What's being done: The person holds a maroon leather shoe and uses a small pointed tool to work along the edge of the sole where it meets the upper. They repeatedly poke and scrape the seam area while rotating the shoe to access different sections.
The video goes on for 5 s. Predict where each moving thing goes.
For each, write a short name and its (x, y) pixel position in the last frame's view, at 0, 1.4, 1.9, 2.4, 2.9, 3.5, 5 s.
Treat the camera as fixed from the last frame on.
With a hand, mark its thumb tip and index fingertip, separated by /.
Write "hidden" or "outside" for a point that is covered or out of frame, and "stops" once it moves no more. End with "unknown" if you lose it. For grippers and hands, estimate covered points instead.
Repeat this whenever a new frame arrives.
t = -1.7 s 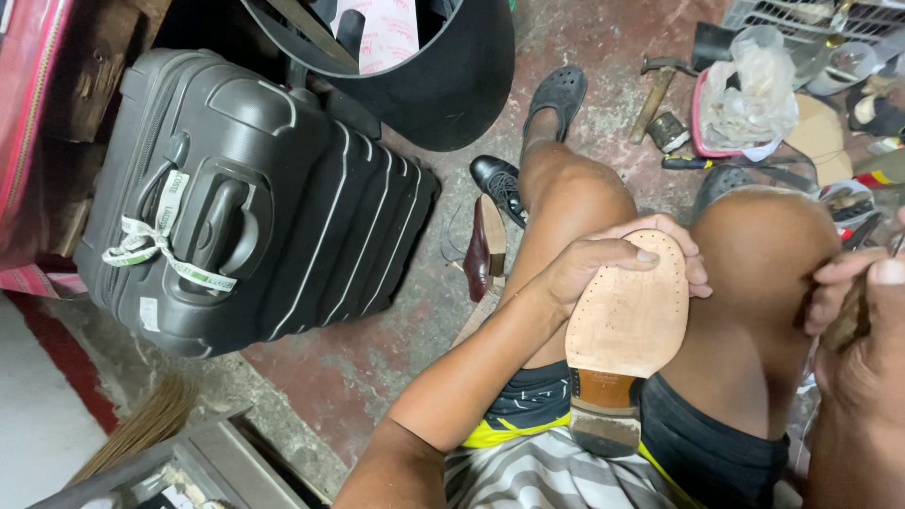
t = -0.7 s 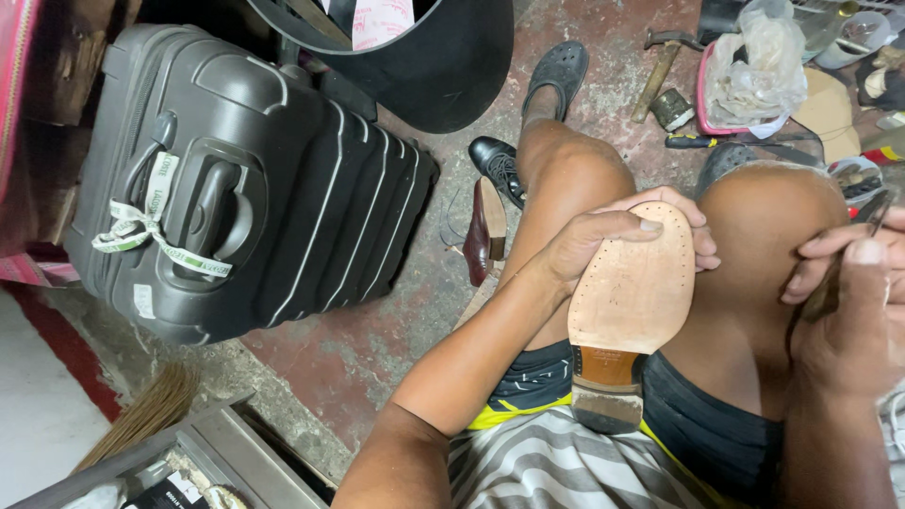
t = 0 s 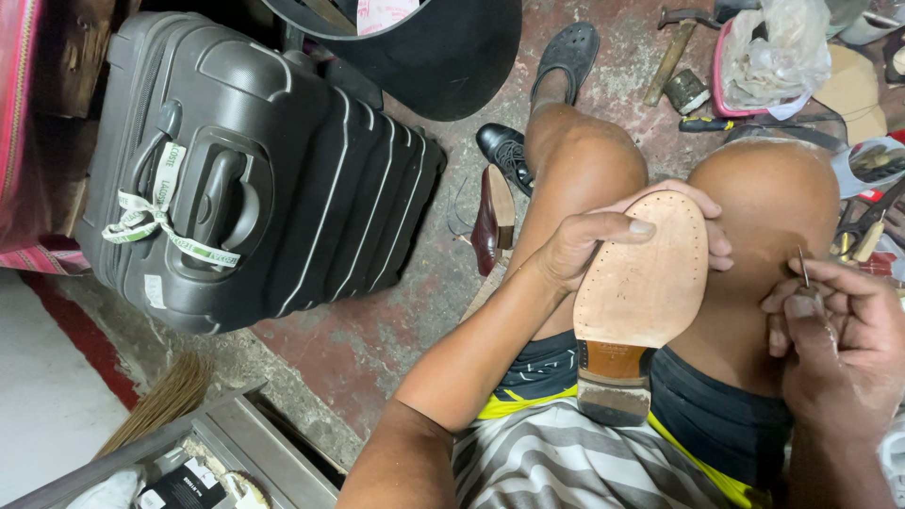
maroon leather shoe with tan perforated sole: (636, 301) (646, 288) (638, 294) (651, 283) (650, 280) (650, 283) (620, 298)
small pointed awl with wooden handle: (812, 293) (830, 280) (792, 308) (734, 338) (731, 340) (732, 344) (732, 333)
left hand: (636, 229)/(701, 220) (671, 226)/(716, 225) (656, 234)/(706, 227) (653, 225)/(696, 218) (648, 226)/(692, 218) (648, 230)/(692, 221) (635, 250)/(692, 238)
right hand: (799, 297)/(809, 283) (829, 285)/(827, 240) (791, 305)/(786, 269) (705, 332)/(696, 297) (702, 329)/(690, 293) (705, 332)/(693, 294) (709, 334)/(700, 319)

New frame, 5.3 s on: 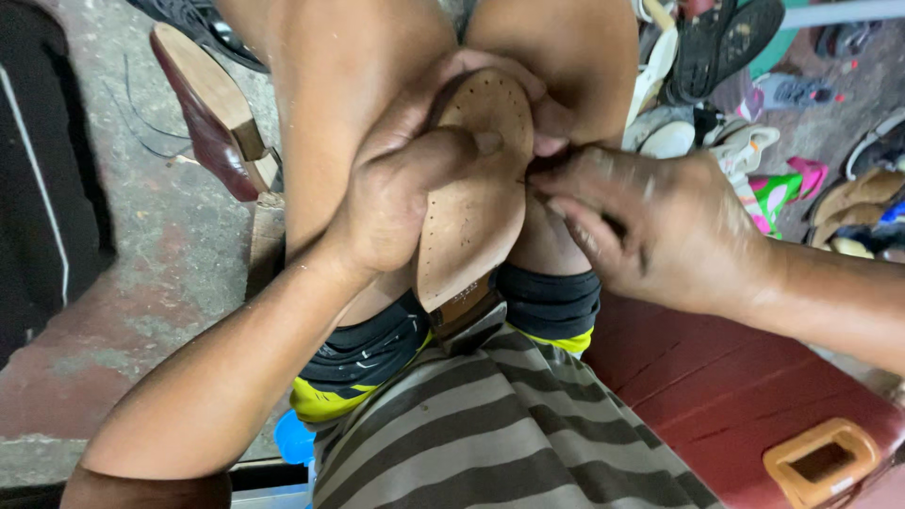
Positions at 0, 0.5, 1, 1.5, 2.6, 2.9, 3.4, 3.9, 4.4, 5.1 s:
maroon leather shoe with tan perforated sole: (471, 212) (471, 200) (477, 198) (481, 222) (458, 227) (475, 195) (491, 179) (497, 177) (499, 172) (466, 185)
small pointed awl with wooden handle: (587, 205) (578, 191) (581, 192) (555, 215) (717, 149) (629, 196) (602, 207) (600, 211) (595, 208) (579, 199)
left hand: (465, 155)/(519, 95) (466, 149)/(520, 95) (477, 147)/(525, 76) (496, 143)/(556, 90) (428, 152)/(510, 99) (439, 124)/(508, 76) (451, 107)/(513, 68) (462, 111)/(518, 74) (465, 107)/(520, 63) (458, 134)/(522, 73)
right hand: (566, 204)/(544, 183) (554, 200)/(536, 176) (549, 196)/(557, 180) (580, 215)/(583, 187) (730, 159)/(690, 151) (592, 195)/(576, 161) (564, 204)/(548, 176) (565, 208)/(549, 184) (570, 205)/(549, 176) (577, 211)/(552, 177)

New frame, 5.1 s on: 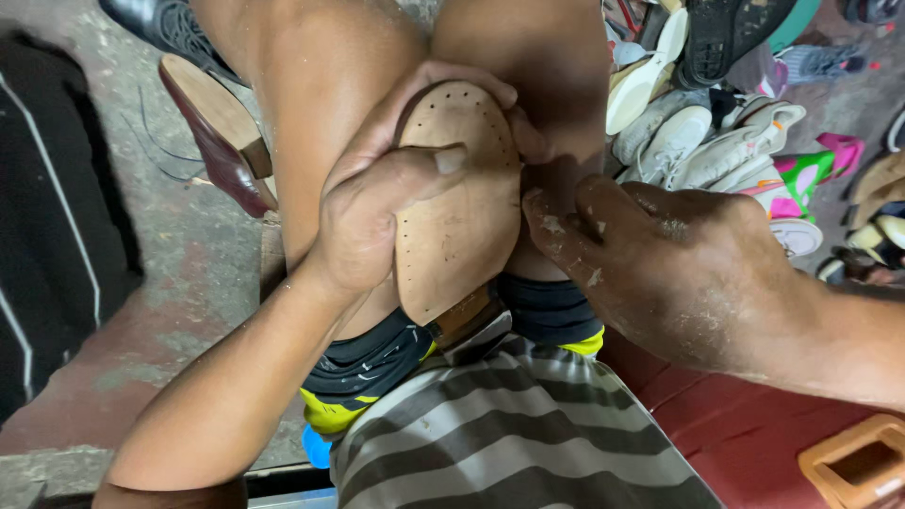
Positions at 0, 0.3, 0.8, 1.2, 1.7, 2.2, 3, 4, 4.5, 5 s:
maroon leather shoe with tan perforated sole: (455, 219) (450, 240) (457, 230) (461, 249) (460, 255) (472, 243) (482, 233) (489, 232) (474, 241) (480, 244)
small pointed awl with wooden handle: (573, 222) (576, 239) (566, 216) (564, 233) (668, 159) (617, 263) (589, 249) (551, 240) (560, 222) (574, 241)
left hand: (444, 173)/(506, 111) (439, 187)/(502, 115) (437, 184)/(507, 113) (442, 196)/(510, 120) (460, 190)/(515, 135) (453, 194)/(507, 121) (442, 185)/(492, 117) (459, 187)/(503, 114) (464, 197)/(521, 135) (470, 202)/(523, 153)
right hand: (571, 234)/(545, 202) (552, 248)/(536, 218) (529, 231)/(527, 216) (572, 281)/(533, 227) (594, 231)/(687, 202) (580, 262)/(573, 226) (552, 249)/(532, 230) (561, 260)/(536, 224) (576, 267)/(548, 213) (539, 238)/(540, 226)

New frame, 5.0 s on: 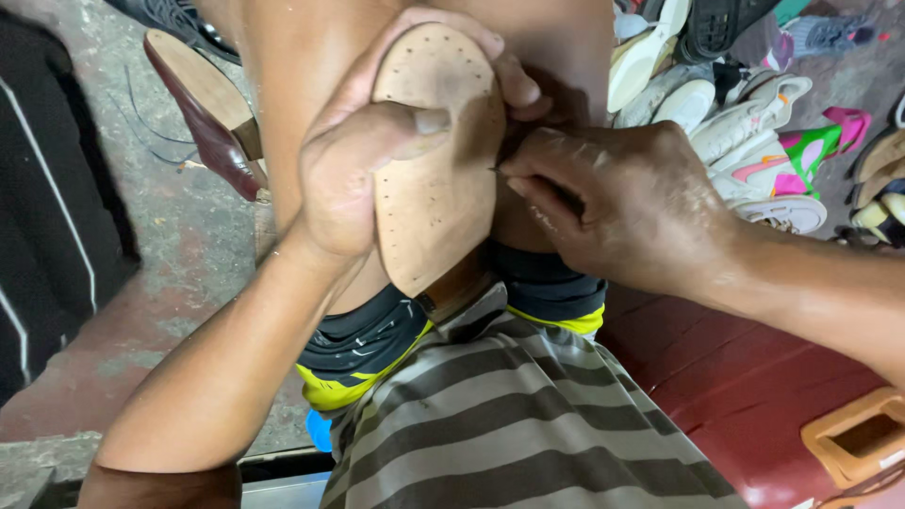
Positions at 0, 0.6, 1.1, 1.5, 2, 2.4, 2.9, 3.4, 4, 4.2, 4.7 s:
maroon leather shoe with tan perforated sole: (438, 181) (451, 176) (438, 186) (431, 207) (438, 155) (440, 146) (442, 141) (443, 147) (436, 156) (440, 162) (442, 166)
small pointed awl with wooden handle: (552, 187) (500, 170) (495, 189) (641, 127) (598, 213) (582, 186) (576, 194) (577, 197) (519, 169) (517, 170) (511, 173)
left hand: (422, 131)/(482, 80) (431, 122)/(487, 57) (414, 111)/(464, 23) (396, 130)/(452, 40) (396, 122)/(455, 13) (398, 111)/(457, 15) (400, 114)/(458, 15) (402, 115)/(461, 17) (409, 132)/(446, 37) (410, 134)/(460, 45) (417, 140)/(476, 43)
right hand: (515, 185)/(515, 172) (504, 181)/(518, 153) (512, 221)/(541, 182) (573, 168)/(647, 132) (555, 209)/(546, 174) (541, 182)/(523, 158) (540, 192)/(518, 162) (546, 195)/(518, 167) (567, 207)/(539, 169) (557, 204)/(524, 165) (545, 193)/(527, 162)

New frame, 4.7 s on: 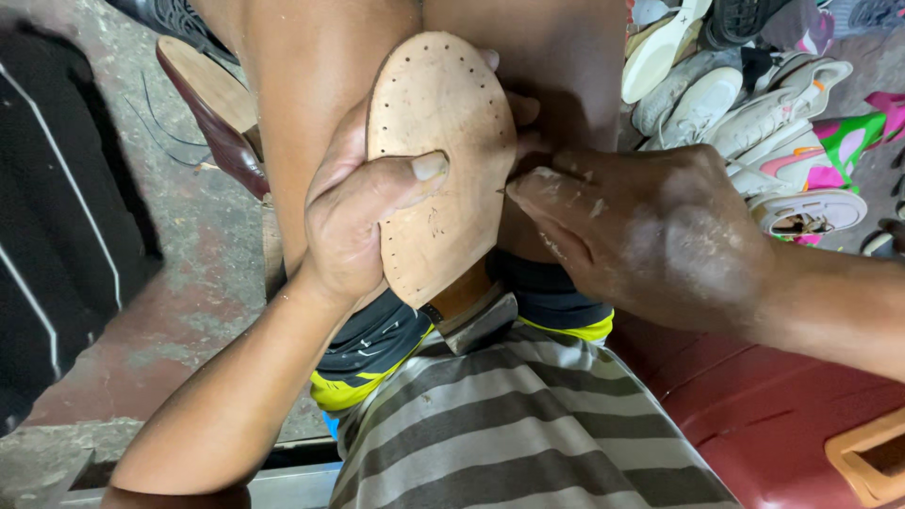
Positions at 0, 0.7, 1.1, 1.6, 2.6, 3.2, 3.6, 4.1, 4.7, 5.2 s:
maroon leather shoe with tan perforated sole: (445, 195) (449, 184) (443, 192) (458, 199) (424, 212) (442, 192) (441, 178) (437, 174) (442, 175) (446, 177)
small pointed awl with wooden handle: (516, 195) (507, 186) (507, 202) (507, 223) (588, 229) (584, 239) (575, 233) (572, 228) (570, 241) (528, 198)
left hand: (420, 173)/(480, 71) (425, 163)/(474, 67) (423, 172)/(475, 72) (436, 157)/(448, 30) (344, 133)/(429, 53) (365, 99)/(448, 63) (380, 122)/(456, 52) (375, 119)/(448, 54) (391, 138)/(453, 52) (402, 141)/(444, 42)
right hand: (550, 215)/(532, 185) (523, 202)/(516, 183) (537, 227)/(516, 183) (514, 244)/(533, 215) (580, 228)/(538, 218) (558, 246)/(539, 206) (547, 233)/(524, 196) (543, 226)/(518, 194) (551, 233)/(523, 198) (583, 253)/(542, 190)

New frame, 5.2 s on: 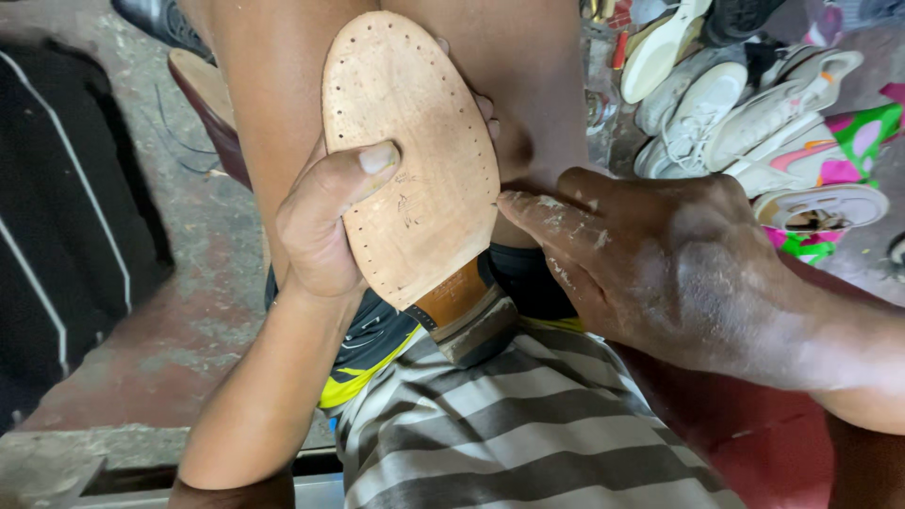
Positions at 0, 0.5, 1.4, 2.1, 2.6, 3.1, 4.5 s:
maroon leather shoe with tan perforated sole: (421, 188) (416, 186) (415, 191) (414, 207) (419, 204) (422, 203) (322, 210)
small pointed awl with wooden handle: (506, 206) (504, 211) (495, 199) (534, 225) (522, 208) (518, 206) (629, 244)
left hand: (371, 155)/(419, 55) (361, 164)/(434, 61) (366, 165)/(435, 71) (369, 182)/(456, 83) (387, 176)/(441, 71) (387, 178)/(452, 72) (177, 215)/(201, 54)
right hand: (562, 261)/(519, 199) (558, 245)/(512, 200) (552, 252)/(522, 200) (506, 231)/(491, 213) (510, 221)/(519, 216) (488, 216)/(496, 202) (582, 231)/(565, 193)

